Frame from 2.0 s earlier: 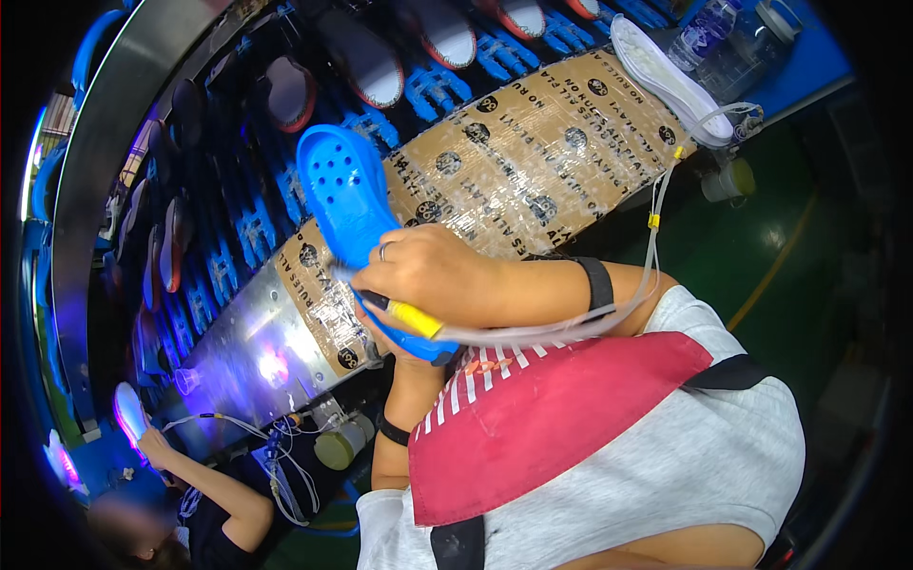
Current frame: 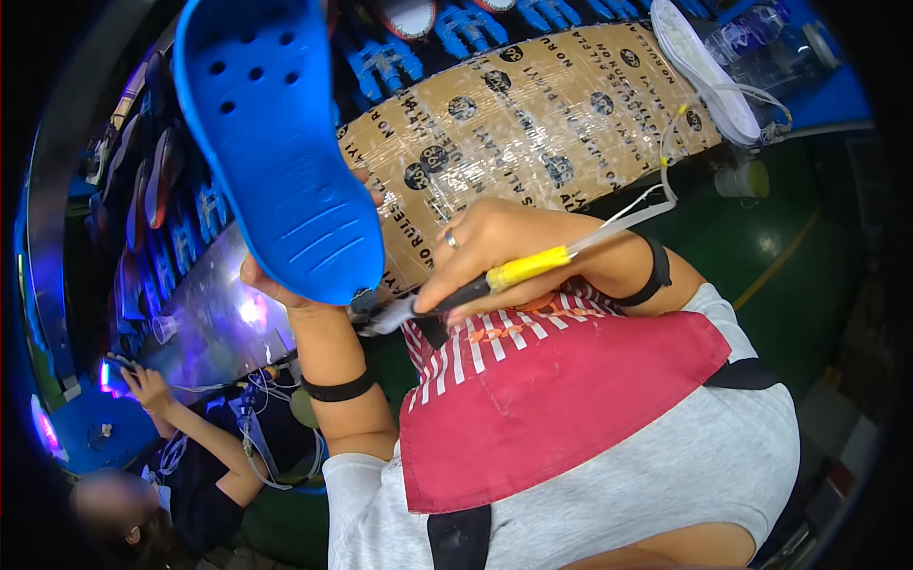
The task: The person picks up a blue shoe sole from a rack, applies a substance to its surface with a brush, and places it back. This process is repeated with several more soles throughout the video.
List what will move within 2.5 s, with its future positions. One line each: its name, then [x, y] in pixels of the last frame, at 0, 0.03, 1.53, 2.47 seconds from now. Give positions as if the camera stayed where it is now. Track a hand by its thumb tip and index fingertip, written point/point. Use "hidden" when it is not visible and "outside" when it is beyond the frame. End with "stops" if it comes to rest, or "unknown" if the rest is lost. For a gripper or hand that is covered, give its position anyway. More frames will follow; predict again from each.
blue shoe sole: [278, 154] [290, 150] [402, 200] [366, 198]
glue brush with yellow handle and hose: [471, 291] [468, 287] [451, 225] [439, 253]
left hand: [239, 257]/[312, 154] [241, 249]/[318, 152] [328, 224]/[377, 190] [324, 232]/[359, 196]
right hand: [454, 317]/[425, 308] [450, 313]/[420, 304] [428, 259]/[414, 237] [426, 272]/[411, 249]

